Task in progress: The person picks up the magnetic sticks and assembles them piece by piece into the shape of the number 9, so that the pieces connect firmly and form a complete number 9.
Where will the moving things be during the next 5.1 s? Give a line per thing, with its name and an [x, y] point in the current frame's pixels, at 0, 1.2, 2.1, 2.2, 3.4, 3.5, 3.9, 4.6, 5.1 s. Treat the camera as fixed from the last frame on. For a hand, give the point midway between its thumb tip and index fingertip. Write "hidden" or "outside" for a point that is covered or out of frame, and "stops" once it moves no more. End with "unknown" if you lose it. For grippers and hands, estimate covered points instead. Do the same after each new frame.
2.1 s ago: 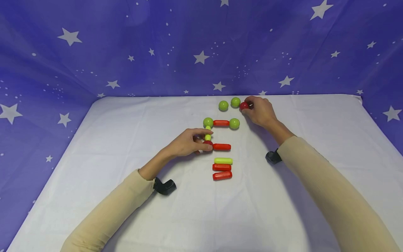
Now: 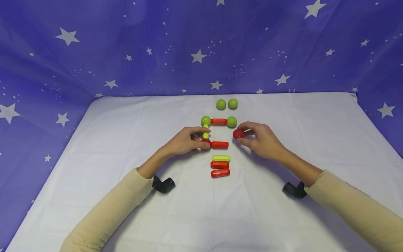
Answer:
red magnetic ball: [238, 134] [234, 144] [234, 145] [234, 145] hidden hidden [233, 144] stops
yellow magnetic stick: [221, 159] [221, 159] [221, 159] [221, 159] [221, 159] [221, 159] [221, 158] [238, 159] [244, 157]
right hand: [237, 136] [233, 146] [233, 147] [233, 147] [221, 155] [221, 156] [221, 158] [239, 158] [241, 159]

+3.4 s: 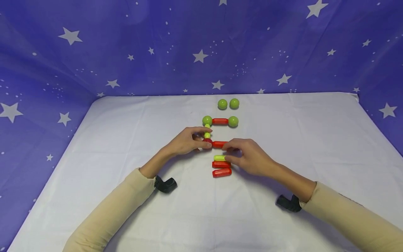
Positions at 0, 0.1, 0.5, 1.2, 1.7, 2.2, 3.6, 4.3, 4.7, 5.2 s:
yellow magnetic stick: [222, 158] [222, 158] [222, 158] [239, 158] [245, 157] [247, 149] [235, 129] stops
right hand: [223, 155] [223, 155] [223, 157] [240, 158] [243, 159] [245, 149] [233, 126] stops

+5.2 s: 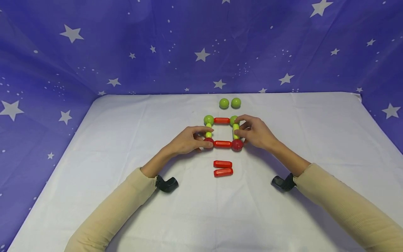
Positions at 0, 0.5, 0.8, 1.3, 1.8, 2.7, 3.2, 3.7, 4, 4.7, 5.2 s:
red magnetic stick: [223, 165] [223, 165] [223, 165] [223, 165] [223, 165] [223, 165] [223, 165] [224, 166] [230, 167] [239, 169] [239, 167]
right hand: [234, 128] [234, 129] [235, 129] [235, 129] [234, 129] [236, 145] [224, 163] [224, 164] [230, 166] [237, 171] [237, 167]

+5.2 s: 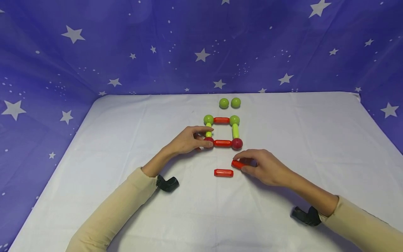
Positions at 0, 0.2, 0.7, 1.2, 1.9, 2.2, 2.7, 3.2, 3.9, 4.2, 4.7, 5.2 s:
red magnetic stick: [239, 166] [240, 164] [241, 162] [241, 163] [239, 162] [238, 159] stops
right hand: [237, 166] [238, 165] [238, 163] [239, 164] [236, 162] [235, 159] [234, 158] [235, 158] [244, 118] [239, 102] [234, 101] [235, 101]

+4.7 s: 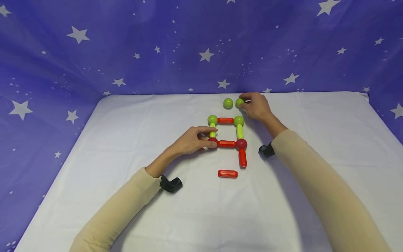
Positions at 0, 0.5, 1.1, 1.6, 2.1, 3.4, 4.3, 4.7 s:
red magnetic ball: [242, 144] [242, 144] [242, 143] [241, 139] [240, 136] stops
yellow magnetic stick: [240, 132] [240, 132] [240, 130] [239, 127] [239, 124] stops
red magnetic stick: [243, 158] [243, 158] [243, 157] [242, 152] [242, 149] stops
green magnetic ball: [240, 103] [240, 103] [242, 101] [245, 105] [241, 114] [246, 158] [244, 162] [244, 162]
red magnetic stick: [227, 144] [227, 144] [227, 143] [226, 139] [227, 135] stops
red magnetic ball: [213, 143] [213, 143] [213, 142] [212, 138] [213, 135] stops
left hand: [216, 139] [216, 139] [216, 138] [215, 134] [215, 130] stops
right hand: [239, 101] [240, 101] [242, 99] [245, 103] [241, 113] [244, 159] [242, 164] [242, 164]

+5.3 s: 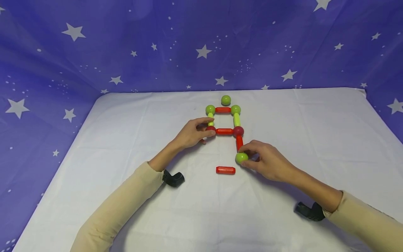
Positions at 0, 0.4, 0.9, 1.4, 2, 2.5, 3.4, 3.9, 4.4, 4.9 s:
red magnetic stick: [225, 170] [225, 170] [225, 170] [225, 170] [220, 163] [225, 157] stops
left hand: [214, 127] [213, 130] [225, 163] [223, 171] [220, 165] [225, 158] [226, 159] [225, 160] [226, 136] [231, 95]

